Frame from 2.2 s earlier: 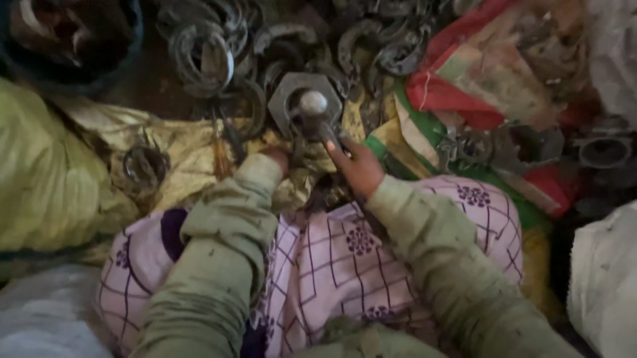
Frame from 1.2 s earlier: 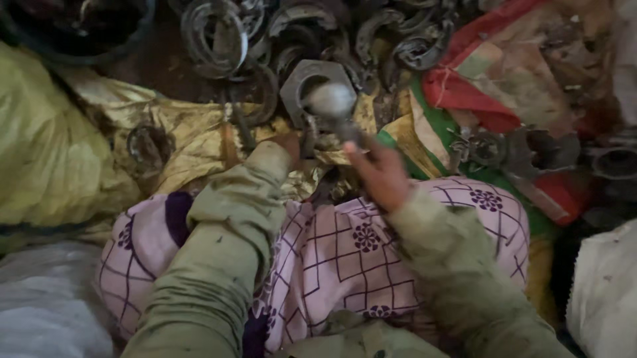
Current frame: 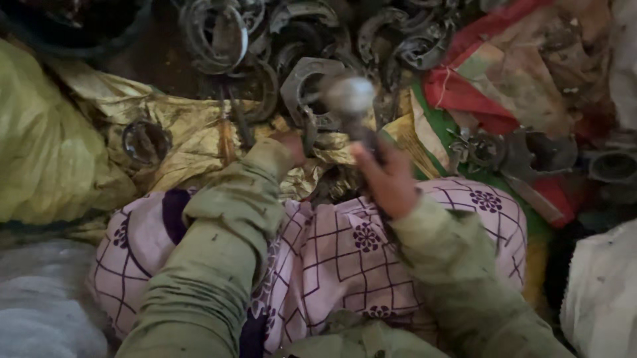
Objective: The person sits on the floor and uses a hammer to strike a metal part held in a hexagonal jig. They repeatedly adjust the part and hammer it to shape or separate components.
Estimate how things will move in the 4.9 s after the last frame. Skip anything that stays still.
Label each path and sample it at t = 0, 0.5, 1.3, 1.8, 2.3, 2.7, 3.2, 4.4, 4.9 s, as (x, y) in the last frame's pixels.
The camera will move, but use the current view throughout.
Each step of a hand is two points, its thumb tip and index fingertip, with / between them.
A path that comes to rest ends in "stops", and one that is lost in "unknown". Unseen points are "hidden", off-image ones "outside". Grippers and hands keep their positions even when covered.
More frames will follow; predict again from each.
metal hammer: (361, 134) (375, 134) (335, 136) (383, 137) (375, 138) (334, 141) (333, 144) (337, 141) (373, 133)
right hand: (356, 152)/(354, 141) (368, 154)/(365, 140) (337, 146)/(341, 138) (373, 146)/(366, 137) (373, 157)/(367, 151) (334, 151)/(340, 145) (327, 149)/(339, 146) (337, 156)/(347, 158) (369, 153)/(364, 156)

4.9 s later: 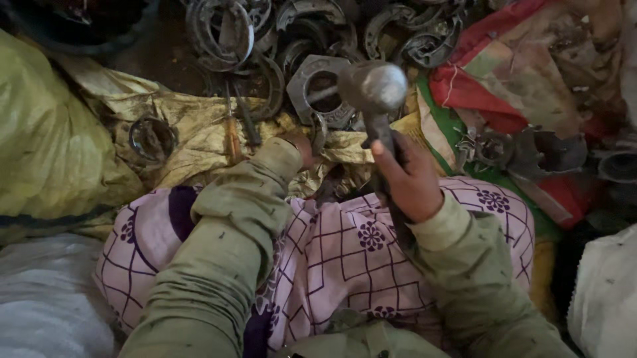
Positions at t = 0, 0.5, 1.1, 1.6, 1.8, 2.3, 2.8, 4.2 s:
metal hammer: (379, 131) (371, 133) (352, 135) (367, 135) (368, 134) (370, 170) (368, 181) (368, 181)
curved metal brake shoe: (320, 129) (315, 129) (310, 130) (288, 75) (300, 93) (281, 87) (310, 122) (322, 146)
left hand: (308, 158)/(301, 152) (305, 160)/(297, 153) (306, 156)/(298, 147) (287, 107)/(278, 95) (304, 109)/(302, 104) (241, 88)/(259, 90) (295, 92)/(303, 100) (302, 113)/(302, 141)
right hand: (374, 151)/(369, 154) (364, 154)/(367, 160) (343, 134)/(346, 142) (361, 114)/(355, 137) (361, 109)/(353, 131) (358, 155)/(370, 122) (359, 118)/(354, 95) (351, 136)/(350, 118)

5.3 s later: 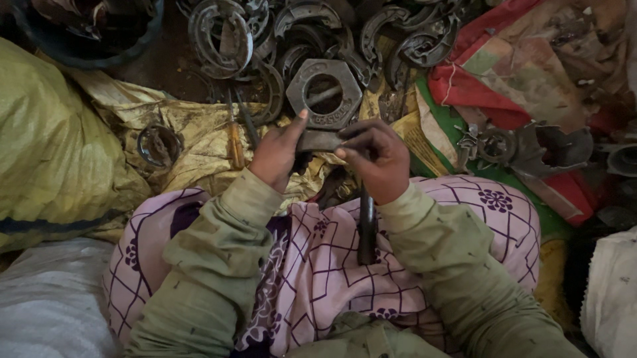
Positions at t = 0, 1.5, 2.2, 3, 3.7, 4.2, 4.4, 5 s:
curved metal brake shoe: (320, 140) (319, 136) (322, 138) (321, 137) (357, 109) (357, 108) (350, 111) (318, 84)
dark brake lining strip: hidden hidden hidden hidden (322, 98) (156, 44) hidden hidden
left hand: (303, 115)/(317, 136) (291, 108)/(308, 127) (292, 107)/(308, 119) (291, 108)/(307, 117) (319, 94)/(316, 97) (168, 34)/(144, 25) (229, 59)/(223, 48) (317, 103)/(303, 80)
right hand: (340, 152)/(352, 148) (342, 151)/(347, 137) (382, 116)/(388, 103) (392, 113)/(374, 122) (390, 109)/(378, 117) (387, 107)/(378, 113) (380, 128)/(372, 97) (383, 145)/(377, 152)

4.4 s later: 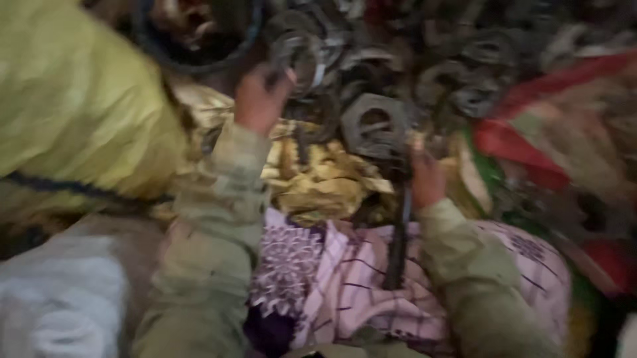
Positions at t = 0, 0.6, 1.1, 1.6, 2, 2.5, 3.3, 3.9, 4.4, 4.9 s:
metal hammer: (403, 214) (402, 205) (414, 192) (445, 174) (407, 168) (405, 167) (410, 176) (424, 175) (406, 176) (413, 174)
curved metal brake shoe: (390, 144) (369, 116) (373, 140) (382, 141) (378, 141) stops
left hand: (295, 82)/(291, 71) (364, 132)/(355, 110) (367, 157)/(367, 152) (365, 164)/(364, 162) (367, 173)/(364, 162) (364, 167)/(363, 165) (367, 167)/(368, 161) (367, 161)/(367, 158) (369, 160)/(369, 158) (364, 161)/(365, 162)
right hand: (416, 165)/(414, 135) (417, 182)/(410, 187) (413, 175)/(406, 185) (427, 190)/(455, 161) (393, 190)/(413, 156) (396, 187)/(408, 164) (394, 193)/(414, 161) (408, 197)/(422, 167) (394, 194)/(411, 164) (400, 190)/(412, 164)

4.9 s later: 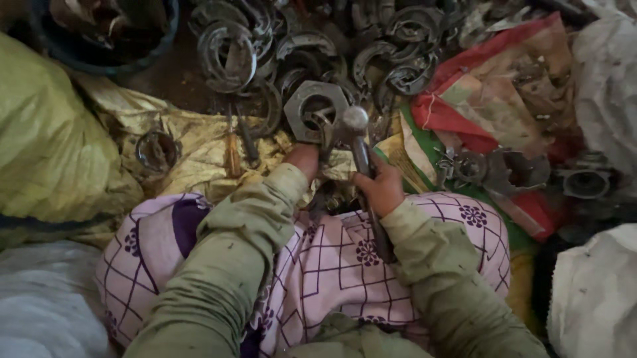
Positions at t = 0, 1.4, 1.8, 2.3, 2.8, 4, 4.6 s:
metal hammer: (360, 155) (399, 150) (361, 151) (355, 151) (386, 166) stops
curved metal brake shoe: (325, 134) (333, 134) (329, 134) (323, 136) (334, 136) (325, 118) (336, 123)
left hand: (317, 152)/(318, 153) (320, 166)/(317, 163) (319, 157)/(317, 156) (313, 172)/(310, 164) (326, 130)/(333, 136) (314, 154)/(320, 129) (313, 146)/(323, 125)
right hand: (353, 174)/(362, 148) (387, 165)/(392, 145) (357, 164)/(362, 150) (350, 161)/(354, 150) (376, 150)/(385, 163) stops

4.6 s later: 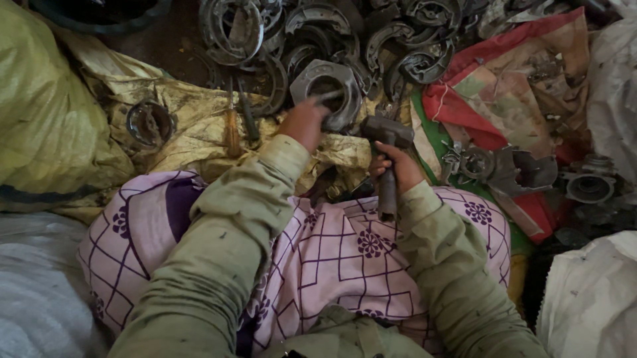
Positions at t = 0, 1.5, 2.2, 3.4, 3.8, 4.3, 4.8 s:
metal hammer: (386, 155) (408, 131) (427, 129) (447, 122) (389, 125) (373, 121) (415, 116)
left hand: (315, 131)/(327, 109) (327, 123)/(333, 116) (327, 124)/(330, 119) (324, 126)/(326, 121) (321, 124)/(320, 122) (314, 128)/(314, 123) (326, 121)/(326, 110)
right hand: (380, 143)/(388, 157) (392, 159)/(402, 141) (401, 156)/(413, 137) (421, 150)/(429, 129) (382, 137)/(385, 131) (366, 131)/(373, 125) (398, 132)/(409, 113)

